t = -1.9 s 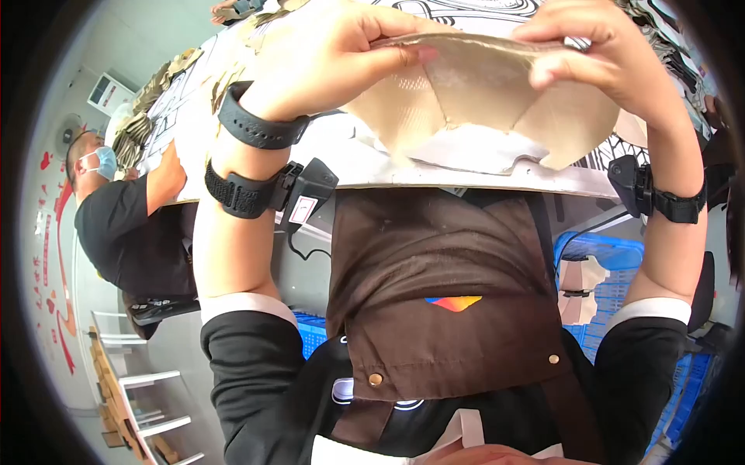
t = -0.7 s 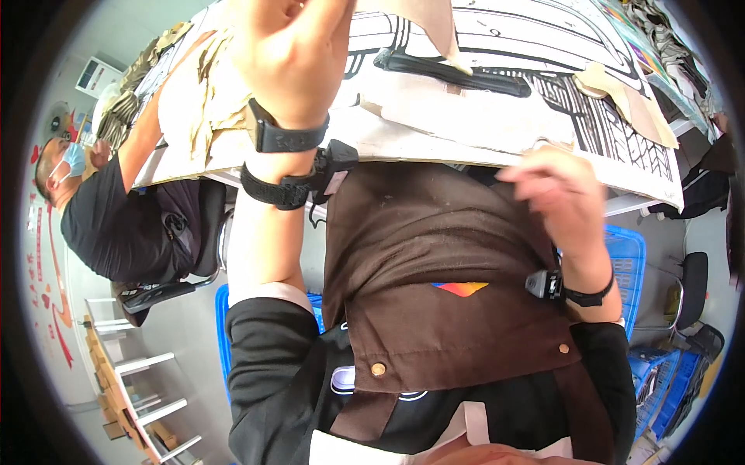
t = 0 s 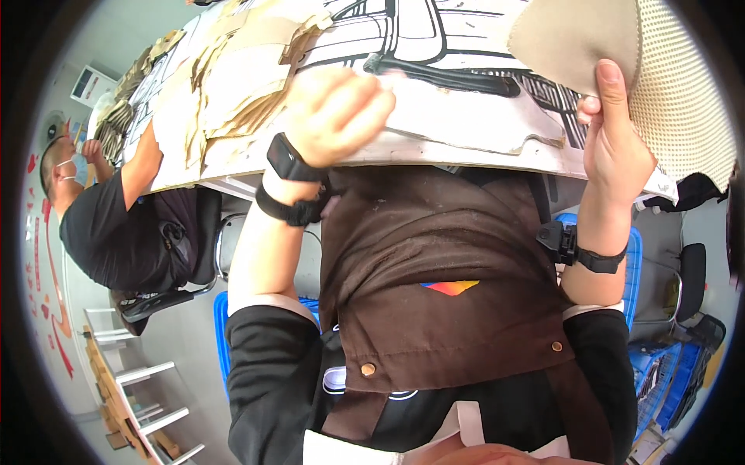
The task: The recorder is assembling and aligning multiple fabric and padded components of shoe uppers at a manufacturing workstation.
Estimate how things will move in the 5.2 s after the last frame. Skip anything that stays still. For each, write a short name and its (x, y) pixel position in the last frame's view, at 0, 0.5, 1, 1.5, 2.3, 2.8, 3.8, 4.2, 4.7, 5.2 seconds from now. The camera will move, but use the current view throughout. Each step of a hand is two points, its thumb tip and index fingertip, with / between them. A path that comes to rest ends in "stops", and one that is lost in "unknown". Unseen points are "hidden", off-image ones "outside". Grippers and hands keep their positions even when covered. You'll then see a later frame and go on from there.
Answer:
beige mesh lining with tan center panel: (594, 44) (560, 55) (465, 70) (468, 93) (466, 108) (462, 111) (447, 106) (449, 106) (449, 106) (456, 103)
left hand: (377, 89)/(393, 93) (433, 207)/(459, 169) (412, 91)/(402, 75) (428, 113)/(426, 109) (431, 121)/(421, 113) (435, 111)/(415, 134) (422, 112)/(397, 122) (426, 115)/(397, 143) (429, 119)/(402, 135) (424, 123)/(395, 129)
right hand: (604, 68)/(611, 54) (595, 83)/(595, 54) (484, 117)/(489, 111) (498, 122)/(513, 102) (493, 116)/(504, 100) (487, 118)/(506, 93) (468, 122)/(486, 113) (467, 123)/(486, 112) (468, 122)/(484, 111) (500, 107)/(519, 100)

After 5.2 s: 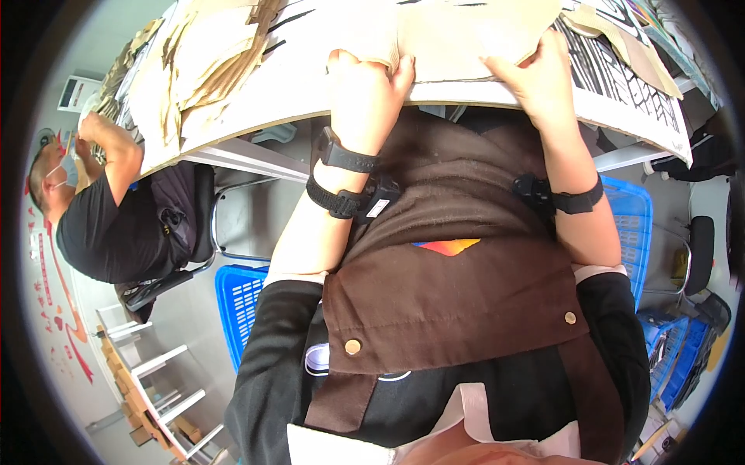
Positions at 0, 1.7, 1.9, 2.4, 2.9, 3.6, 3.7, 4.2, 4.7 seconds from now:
white shoe upper with black padded collar: (448, 86) (437, 34) outside (409, 105) (390, 99) (390, 101) (388, 101) (402, 104) hidden
beige mesh lining with tan center panel: (445, 41) outside outside (399, 60) (411, 55) (410, 52) (410, 49) (407, 53) (398, 46)
left hand: (411, 64)/(379, 74) outside outside (377, 62)/(370, 58) (386, 74)/(371, 59) (375, 79)/(370, 52) (373, 79)/(373, 57) (369, 82)/(346, 80) (362, 80)/(345, 68)
right hand: (496, 44)/(517, 37) (587, 43)/outside (546, 22)/outside (414, 56)/(440, 70) (401, 103)/(394, 87) (414, 107)/(400, 95) (413, 110)/(399, 98) (397, 109)/(393, 97) (401, 86)/(383, 77)

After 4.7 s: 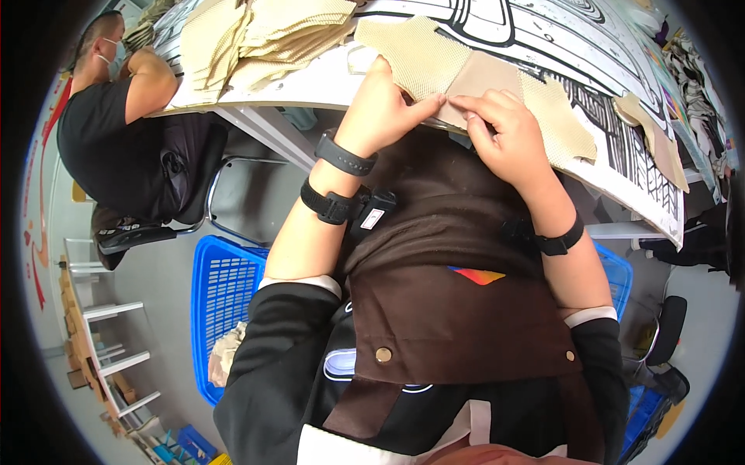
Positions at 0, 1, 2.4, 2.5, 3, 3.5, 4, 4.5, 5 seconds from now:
beige mesh lining with tan center panel: (483, 81) (480, 84) (465, 83) (464, 83) (472, 82) (477, 86) (475, 86) (495, 96) (508, 107)
left hand: (440, 98)/(423, 81) (427, 100)/(404, 78) (398, 100)/(370, 105) (396, 97)/(370, 103) (384, 62)/(361, 51) (391, 45)/(390, 16) (392, 48)/(380, 41) (413, 63)/(424, 43) (467, 105)/(476, 60)
right hand: (475, 118)/(461, 103) (449, 138)/(446, 108) (441, 139)/(435, 123) (439, 139)/(435, 122) (417, 142)/(408, 116) (415, 141)/(408, 119) (404, 140)/(400, 112) (395, 151)/(394, 117) (591, 147)/(592, 143)

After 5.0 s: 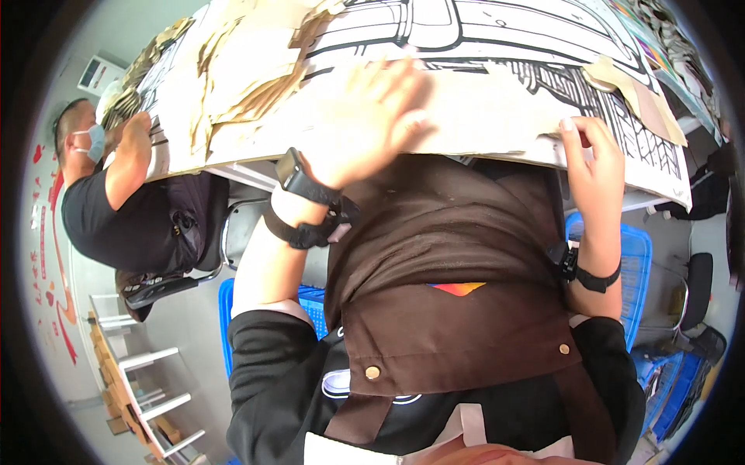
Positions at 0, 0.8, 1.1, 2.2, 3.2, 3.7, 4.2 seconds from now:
beige mesh lining with tan center panel: (466, 110) (443, 96) (420, 97) (419, 75) (438, 89) (455, 94) (446, 95)
left hand: (422, 120)/(421, 72) (490, 160)/(479, 96) (492, 122)/(472, 115) (415, 79)/(438, 75) (471, 152)/(486, 134) (476, 157)/(491, 145) (492, 163)/(499, 138)
right hand: (562, 129)/(563, 124) (543, 83)/(535, 63) (503, 63)/(497, 48) (458, 121)/(474, 115) (504, 143)/(518, 152) (527, 142)/(533, 137) (532, 120)/(549, 93)

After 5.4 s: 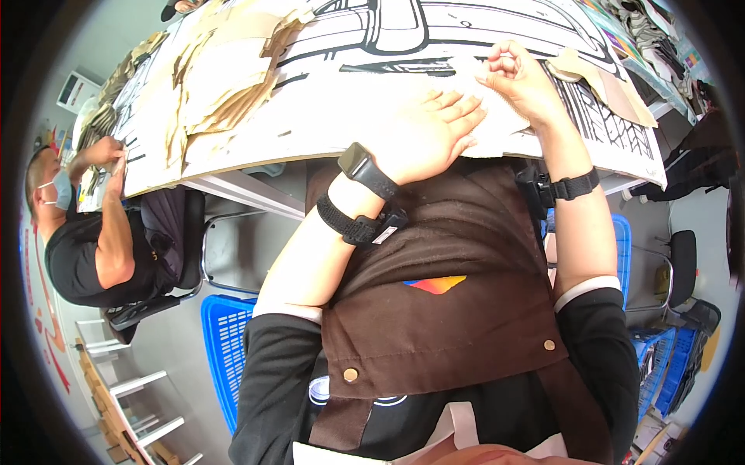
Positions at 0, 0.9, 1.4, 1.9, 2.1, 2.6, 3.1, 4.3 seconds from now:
white shoe upper with black padded collar: (402, 70) (402, 70) (402, 70) (402, 70) (406, 56) (438, 137) (470, 165) (624, 36)
beige mesh lining with tan center panel: (402, 99) (394, 100) (409, 109) (390, 112) (414, 115) (451, 179) (476, 210) (634, 82)
left hand: (469, 138)/(483, 106) (467, 131)/(464, 93) (354, 108)/(365, 87) (338, 96)/(315, 56) (330, 88)/(320, 61) (333, 192)/(323, 138) (340, 186)/(331, 143) (595, 26)/outside
right hand: (479, 75)/(482, 54) (485, 65)/(481, 48) (455, 107)/(461, 66) (442, 157)/(440, 116) (490, 108)/(512, 53) (561, 134)/(560, 105) (581, 152)/(579, 136) (661, 56)/(666, 54)

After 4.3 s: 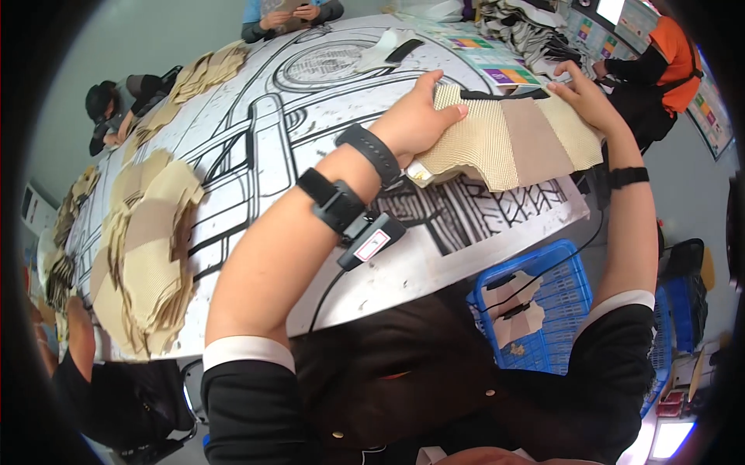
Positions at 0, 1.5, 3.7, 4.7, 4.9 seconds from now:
white shoe upper with black padded collar: (387, 51) (387, 51) (318, 248) (305, 257) (305, 257)
beige mesh lining with tan center panel: (154, 227) (154, 227) (154, 227) (155, 233) (130, 250)
left hand: (462, 109)/(438, 77) (350, 202)/(353, 195) (191, 307)/(177, 290) (124, 229)/(124, 222) (93, 260)/(90, 230)
right hand: (550, 84)/(555, 74) (427, 76)/(419, 70) (453, 219)/(444, 213) (420, 217)/(412, 203) (430, 224)/(415, 216)

